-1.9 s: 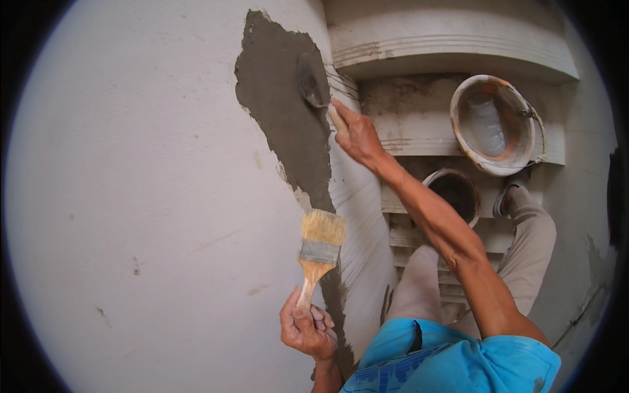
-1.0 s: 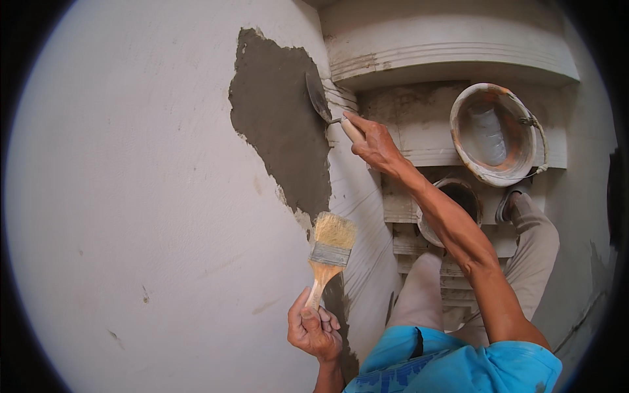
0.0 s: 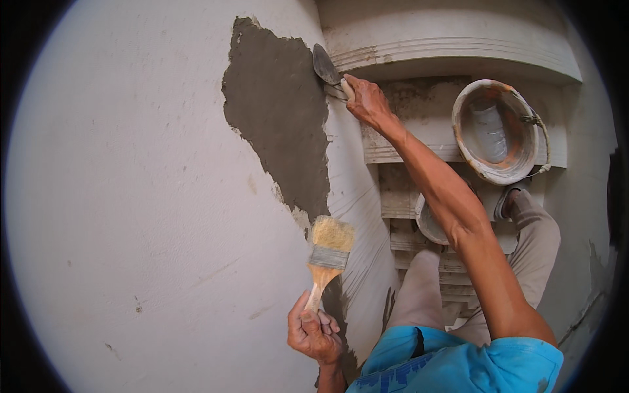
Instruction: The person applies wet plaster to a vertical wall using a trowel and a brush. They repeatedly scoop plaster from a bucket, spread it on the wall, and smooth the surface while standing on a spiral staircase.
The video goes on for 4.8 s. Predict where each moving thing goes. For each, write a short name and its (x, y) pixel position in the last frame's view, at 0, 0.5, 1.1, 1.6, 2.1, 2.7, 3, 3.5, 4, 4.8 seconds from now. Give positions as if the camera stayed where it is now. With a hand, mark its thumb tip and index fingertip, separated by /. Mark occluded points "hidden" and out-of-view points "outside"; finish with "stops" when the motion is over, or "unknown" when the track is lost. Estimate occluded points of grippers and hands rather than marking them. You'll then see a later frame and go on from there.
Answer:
metal trowel with pale handle: (331, 76) (313, 61) (330, 67) (319, 63) (328, 71) (289, 52) (316, 67) (402, 147) (411, 154) (416, 157)
wooden-handled paintbrush: (328, 258) (332, 257) (330, 259) (332, 259) (332, 258) (324, 258) (278, 227) (237, 19) (206, 11) (292, 42)
left hand: (300, 312)/(306, 294) (304, 310)/(309, 291) (302, 312)/(306, 293) (305, 311)/(310, 292) (304, 310)/(309, 291) (297, 315)/(301, 294) (255, 304)/(258, 277) (218, 10)/(219, 19) (193, 5)/(190, 17) (280, 38)/(274, 43)
right hand: (351, 101)/(347, 76) (344, 93)/(336, 60) (357, 97)/(350, 66) (355, 91)/(340, 63) (359, 103)/(350, 76) (334, 85)/(319, 48) (357, 105)/(347, 67) (421, 187)/(422, 148) (431, 193)/(429, 156) (435, 196)/(435, 162)

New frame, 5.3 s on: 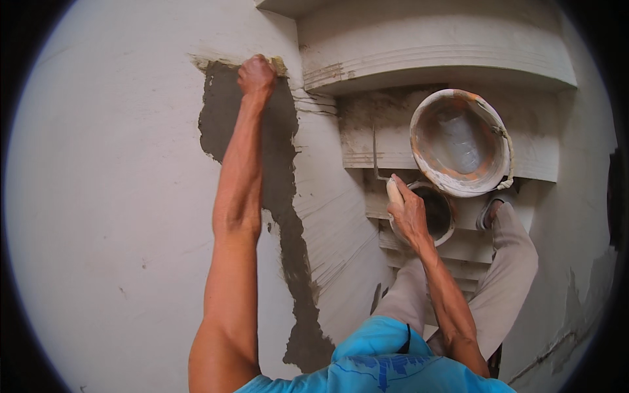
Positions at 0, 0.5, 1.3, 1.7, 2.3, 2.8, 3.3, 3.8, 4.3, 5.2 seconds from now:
metal trowel with pale handle: (376, 169) (376, 170) (376, 173) (376, 174) (378, 174) (374, 178) (378, 179) (392, 153) (472, 114) (484, 138)
wooden-handled paintbrush: (274, 67) (275, 71) (267, 72) (274, 80) (270, 73) (277, 110) (282, 108) (318, 128) (382, 185) (449, 159)
left hand: (268, 61)/(262, 64) (268, 70)/(264, 69) (261, 70)/(257, 73) (265, 70)/(262, 72) (261, 69)/(259, 70) (266, 99)/(265, 99) (272, 102)/(271, 102) (288, 135)/(292, 134) (352, 190)/(361, 187) (438, 162)/(436, 158)

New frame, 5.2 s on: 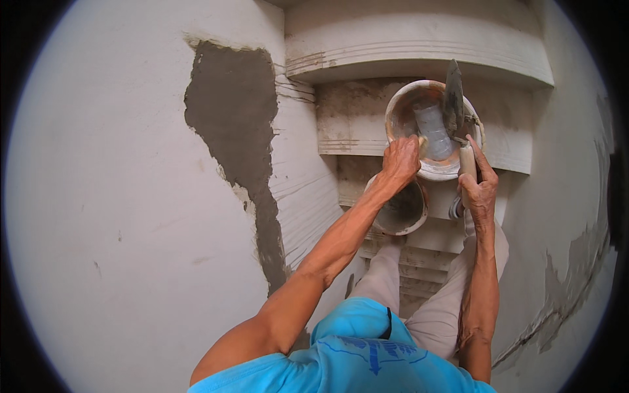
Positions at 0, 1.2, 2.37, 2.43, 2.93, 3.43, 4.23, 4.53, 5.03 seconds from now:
metal trowel with pale handle: (455, 124) (380, 155) (264, 140) (264, 142) (263, 141) (261, 139) (283, 93) (271, 99) (266, 114)
wooden-handled paintbrush: (421, 145) (261, 103) (114, 328) (111, 327) (119, 323) (121, 321) (120, 316) stops
left hand: (411, 148)/(409, 145) (258, 116)/(257, 113) (143, 349)/(135, 345) (144, 344)/(139, 346) (144, 349)/(138, 344) (149, 340)/(147, 346) (148, 337)/(145, 347) (148, 341)/(146, 349) (146, 342)/(143, 348)
right hand: (466, 182)/(467, 139) (412, 194)/(402, 157) (290, 167)/(285, 138) (289, 173)/(284, 144) (290, 172)/(282, 145) (290, 169)/(279, 140) (299, 124)/(302, 99) (297, 128)/(291, 102) (295, 145)/(285, 115)

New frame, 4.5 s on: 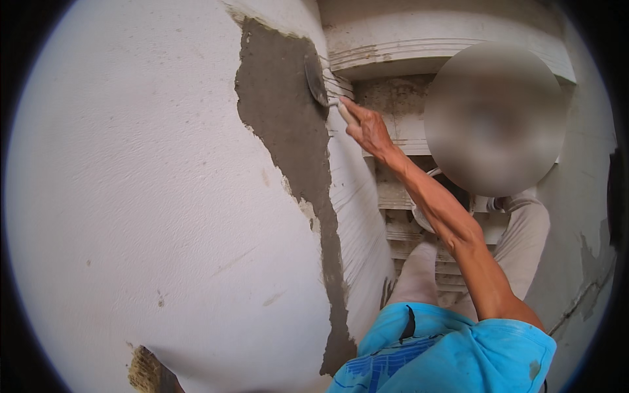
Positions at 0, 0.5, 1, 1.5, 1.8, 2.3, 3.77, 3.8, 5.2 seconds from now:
metal trowel with pale handle: (320, 94) (321, 112) (339, 90) (336, 107) (329, 89) (327, 133) (333, 83) (331, 84) (314, 171)
right hand: (353, 128)/(344, 98) (358, 146)/(343, 112) (363, 122)/(357, 93) (368, 140)/(358, 111) (359, 123)/(351, 94) (363, 169)/(353, 132) (360, 118)/(353, 89) (358, 119)/(351, 90) (360, 194)/(343, 164)

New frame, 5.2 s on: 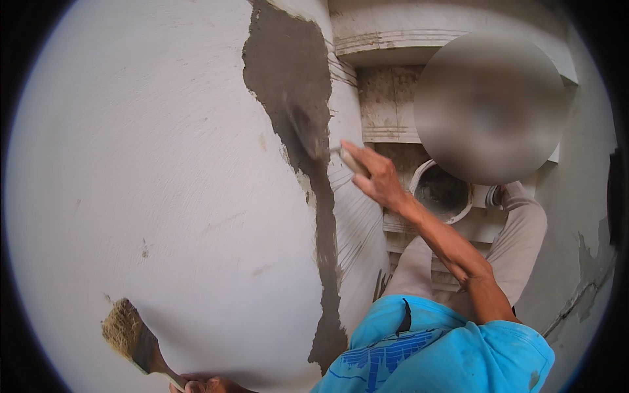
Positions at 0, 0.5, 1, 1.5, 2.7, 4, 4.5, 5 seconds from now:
metal trowel with pale handle: (314, 144) (309, 141) (359, 156) (346, 116) (307, 155) (321, 134) (316, 141) (309, 144)
wooden-handled paintbrush: (143, 349) (147, 339) (219, 249) (286, 77) (302, 281) (364, 288) (357, 288) (352, 285)
left hand: (197, 388)/(188, 385) (186, 386)/(170, 375) (217, 330)/(213, 309) (279, 88)/(275, 93) (282, 315)/(287, 305) (340, 310)/(344, 305) (352, 318)/(356, 310) (348, 306)/(353, 307)
right hand: (360, 172)/(344, 139) (354, 172)/(341, 139) (381, 195)/(377, 160) (372, 158)/(369, 121) (353, 185)/(338, 153) (358, 168)/(351, 138) (356, 175)/(346, 144) (352, 179)/(341, 144)

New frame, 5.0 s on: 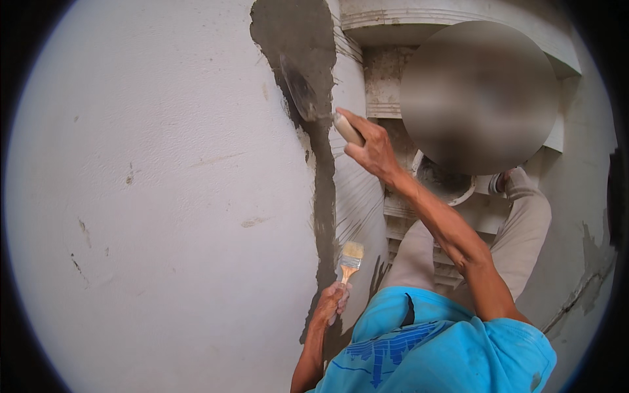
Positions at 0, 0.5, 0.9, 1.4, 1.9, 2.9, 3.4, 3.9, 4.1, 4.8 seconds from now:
metal trowel with pale handle: (309, 106) (301, 104) (311, 101) (314, 94) (363, 123) (350, 84) (324, 78) (331, 119) (328, 81) (320, 127)
wooden-handled paintbrush: (349, 263) (348, 262) (349, 267) (351, 269) (348, 246) (305, 32) (304, 44) (320, 147) (334, 237) (359, 246)
left hand: (344, 285)/(350, 288) (347, 282)/(349, 288) (347, 285)/(349, 290) (348, 287)/(348, 292) (344, 269)/(343, 273) (297, 37)/(297, 31) (296, 32)/(287, 35) (297, 186)/(291, 172) (321, 262)/(317, 255) (349, 265)/(345, 266)
right hand: (352, 144)/(341, 107) (346, 142)/(333, 104) (350, 140)/(340, 101) (353, 133)/(345, 95) (392, 165)/(388, 131) (374, 124)/(372, 93) (349, 115)/(342, 84) (370, 148)/(362, 115) (362, 120)/(352, 87) (369, 160)/(352, 126)

